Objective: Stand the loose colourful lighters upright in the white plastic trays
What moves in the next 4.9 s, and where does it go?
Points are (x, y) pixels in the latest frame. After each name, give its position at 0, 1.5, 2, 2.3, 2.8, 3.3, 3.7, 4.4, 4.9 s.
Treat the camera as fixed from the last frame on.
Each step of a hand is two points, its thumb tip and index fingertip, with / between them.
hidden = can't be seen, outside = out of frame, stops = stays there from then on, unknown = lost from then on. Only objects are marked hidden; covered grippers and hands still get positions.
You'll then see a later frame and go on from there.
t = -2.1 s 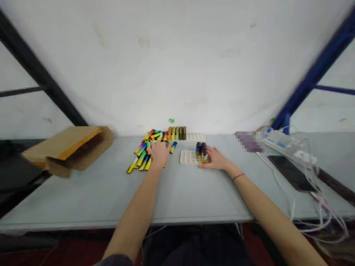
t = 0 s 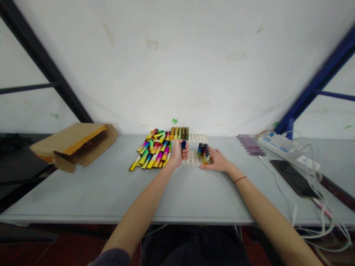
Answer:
blue and gold lighter: (184, 147) (186, 143) (198, 149) (199, 151) stops
magenta and gold lighter: (165, 155) (165, 155) (165, 155) (165, 155) (165, 155) (167, 150) (167, 147) (178, 142) (184, 146)
left hand: (183, 138)/(184, 146) (187, 137)/(188, 140) (200, 151)/(200, 148) (201, 154)/(202, 148) (199, 152)/(200, 146) (171, 152)/(165, 152) (168, 148)/(167, 150) (182, 138)/(178, 140) (180, 132)/(185, 141)

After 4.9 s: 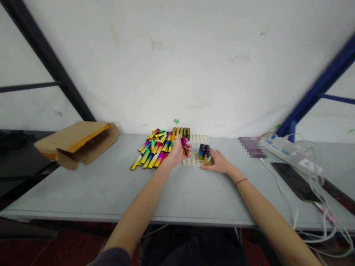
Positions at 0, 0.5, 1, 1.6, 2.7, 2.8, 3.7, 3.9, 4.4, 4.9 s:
magenta and gold lighter: (185, 146) (189, 149) (191, 151) (191, 149) (200, 151) (202, 152) stops
silver and gold lighter: (168, 160) (168, 160) (168, 160) (168, 160) (168, 160) (168, 160) (168, 160) (168, 160) (168, 160) (176, 147)
left hand: (182, 132)/(187, 141) (192, 136)/(192, 148) (191, 143)/(192, 151) (191, 142)/(193, 148) (201, 150)/(202, 147) (203, 152)/(203, 149) (203, 155)/(206, 151) (186, 146)/(191, 142) (172, 161)/(169, 159) (179, 151)/(177, 151)

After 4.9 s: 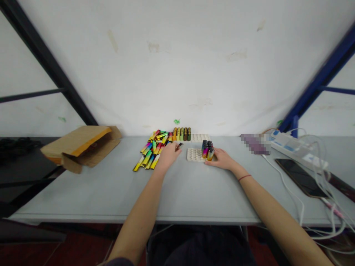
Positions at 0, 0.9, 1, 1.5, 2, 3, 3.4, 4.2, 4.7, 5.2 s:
silver and gold lighter: (177, 147) (187, 152) (187, 151) (185, 150) (187, 149) (194, 147) (202, 154) (204, 153) stops
left hand: (181, 151)/(179, 151) (193, 144)/(190, 143) (191, 140)/(190, 144) (185, 140)/(187, 150) (187, 143)/(188, 149) (199, 146)/(197, 144) (205, 155)/(208, 153) (205, 153)/(207, 149) (203, 153)/(207, 148) (167, 158)/(160, 158)

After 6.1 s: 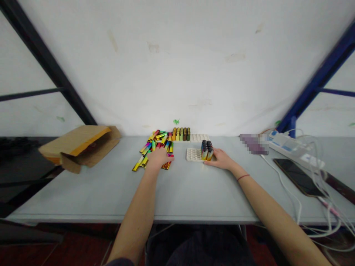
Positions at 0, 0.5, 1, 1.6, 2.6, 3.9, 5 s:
white plastic tray: (199, 155) (199, 155) (199, 155) (199, 155) (199, 155) (199, 155) (198, 165)
red and gold lighter: (169, 162) (179, 148) (186, 149) (186, 149) (189, 152) (188, 149) (196, 153)
left hand: (174, 158)/(168, 160) (181, 146)/(179, 147) (191, 144)/(187, 144) (186, 134)/(190, 145) (190, 144)/(191, 150) (191, 139)/(191, 143) (199, 156)/(197, 151)
right hand: (204, 163)/(204, 152) (204, 162)/(204, 152) (204, 162)/(203, 152) (204, 162)/(203, 151) (204, 162)/(204, 152) (204, 163)/(203, 152) (205, 174)/(202, 154)

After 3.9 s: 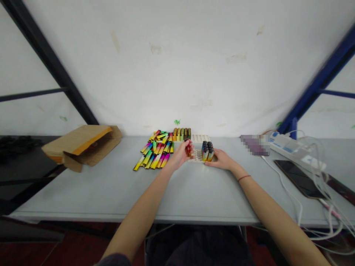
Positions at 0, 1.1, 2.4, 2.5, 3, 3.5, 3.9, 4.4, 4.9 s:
white plastic tray: (200, 156) (198, 165) (200, 160) stops
red and gold lighter: (189, 149) (196, 154) (199, 150) stops
magenta and gold lighter: (165, 160) (165, 160) (175, 156) (179, 151) (185, 148) (189, 149) (191, 153) stops
left hand: (191, 140)/(191, 144) (199, 156)/(197, 152) (177, 156)/(174, 158) (179, 152)/(177, 154) (192, 143)/(188, 145) (195, 142)/(192, 144) (189, 138)/(193, 150) (190, 144)/(192, 151) (191, 143)/(192, 151)
right hand: (205, 163)/(204, 153) (205, 175)/(202, 155) (205, 168)/(205, 156) stops

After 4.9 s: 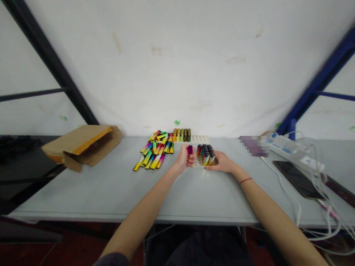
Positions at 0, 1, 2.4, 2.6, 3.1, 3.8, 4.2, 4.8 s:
magenta and gold lighter: (190, 152) (188, 151) (197, 151) stops
silver and gold lighter: (150, 162) (150, 162) (150, 162) (150, 162) (150, 162) (157, 154) (161, 150) (186, 147)
left hand: (190, 144)/(192, 151) (188, 141)/(188, 147) (198, 151)/(200, 148) (199, 152)/(201, 149) (191, 152)/(192, 145) (164, 161)/(156, 160) (165, 151)/(161, 156) (191, 146)/(188, 146)

